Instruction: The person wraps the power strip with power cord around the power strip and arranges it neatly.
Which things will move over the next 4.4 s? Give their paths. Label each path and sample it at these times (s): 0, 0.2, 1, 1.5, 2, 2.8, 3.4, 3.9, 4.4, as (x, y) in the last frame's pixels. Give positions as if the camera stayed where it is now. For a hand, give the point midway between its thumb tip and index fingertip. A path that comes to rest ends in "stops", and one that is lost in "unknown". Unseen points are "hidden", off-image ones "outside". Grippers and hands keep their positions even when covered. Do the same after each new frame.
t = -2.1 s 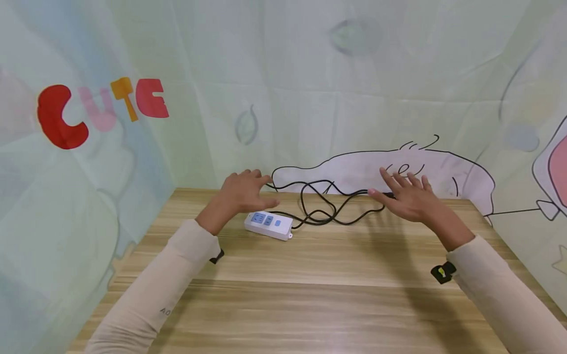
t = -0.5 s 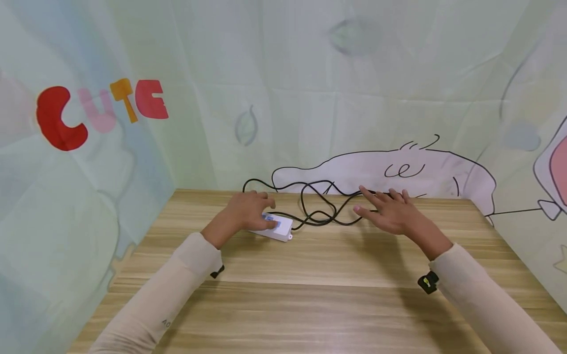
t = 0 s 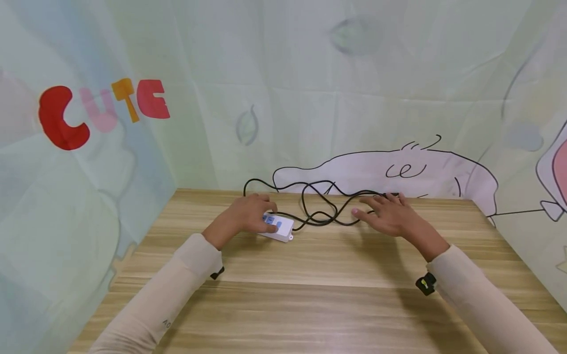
white power strip with black cord: (271, 226) (271, 226) (271, 227) (271, 227) (271, 227) (272, 227) (276, 220) (285, 212) (294, 204)
left hand: (265, 221) (265, 222) (262, 226) (261, 226) (262, 226) (262, 227) (267, 221) (278, 214) (286, 207)
right hand: (345, 203) (345, 205) (340, 209) (335, 212) (332, 214) (330, 223) (328, 219) stops

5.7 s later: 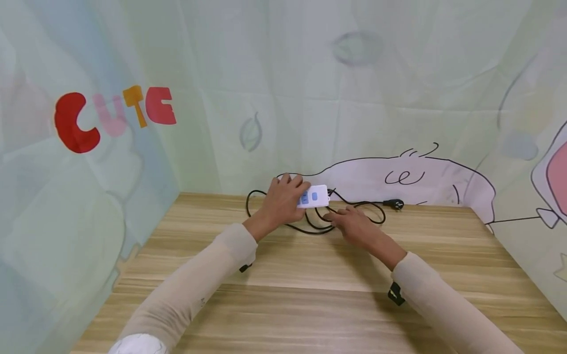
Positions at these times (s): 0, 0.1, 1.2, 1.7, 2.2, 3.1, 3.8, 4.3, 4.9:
white power strip with black cord: (307, 198) (306, 198) (313, 209) (316, 216) (316, 215) (319, 214) (321, 208) (321, 202) (319, 197)
left hand: (295, 195) (294, 196) (298, 205) (303, 209) (303, 209) (306, 210) (309, 207) (309, 201) (305, 196)
right hand: (318, 221) (317, 222) (315, 216) (313, 211) (314, 204) (317, 198) (328, 203) (329, 217) (321, 213)

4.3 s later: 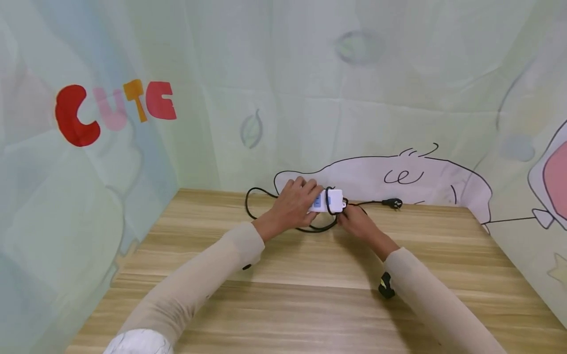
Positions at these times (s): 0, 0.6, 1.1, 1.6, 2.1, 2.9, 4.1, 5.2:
white power strip with black cord: (321, 201) (318, 195) (315, 195) (315, 193) (312, 194) (309, 194) (312, 203) (320, 205)
left hand: (309, 199) (305, 194) (301, 194) (301, 193) (298, 193) (294, 192) (294, 201) (307, 201)
right hand: (328, 216) (320, 212) (317, 217) (316, 218) (316, 223) (314, 224) (312, 197) (320, 185)

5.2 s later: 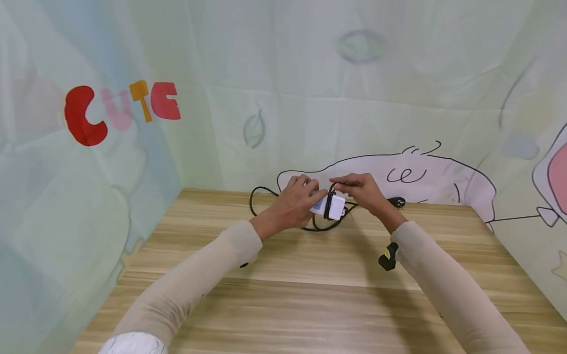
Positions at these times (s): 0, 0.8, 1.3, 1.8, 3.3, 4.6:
white power strip with black cord: (322, 204) (329, 193) (327, 185) (327, 181) (320, 181) (310, 181)
left hand: (309, 199) (317, 191) (314, 183) (314, 179) (304, 181) (296, 180)

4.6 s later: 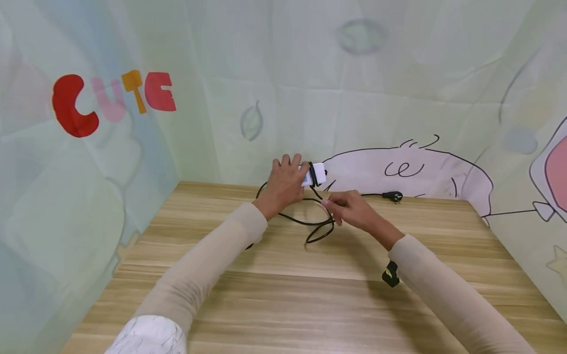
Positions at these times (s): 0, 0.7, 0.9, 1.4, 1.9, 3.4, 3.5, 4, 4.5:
white power strip with black cord: (307, 175) (301, 174) (301, 174) (300, 179) (302, 190) (320, 194) (321, 192) (321, 181) (313, 172)
left hand: (293, 174) (286, 173) (286, 174) (285, 178) (289, 187) (307, 189) (307, 187) (308, 178) (298, 171)
right hand: (315, 208) (309, 203) (308, 200) (309, 196) (309, 184) (318, 175) (318, 176) (323, 180) (323, 193)

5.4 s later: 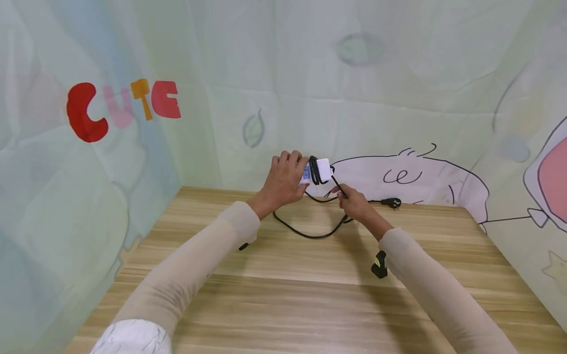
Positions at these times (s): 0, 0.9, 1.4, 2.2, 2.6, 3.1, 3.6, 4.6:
white power strip with black cord: (310, 172) (307, 171) (306, 169) (301, 183) (305, 193) (315, 196) (321, 195) (326, 184)
left hand: (296, 170) (290, 169) (289, 169) (284, 181) (292, 189) (300, 190) (308, 190) (313, 182)
right hand: (322, 192) (313, 210) (312, 213) (315, 206) (319, 189) (323, 181) (324, 177) (322, 188)

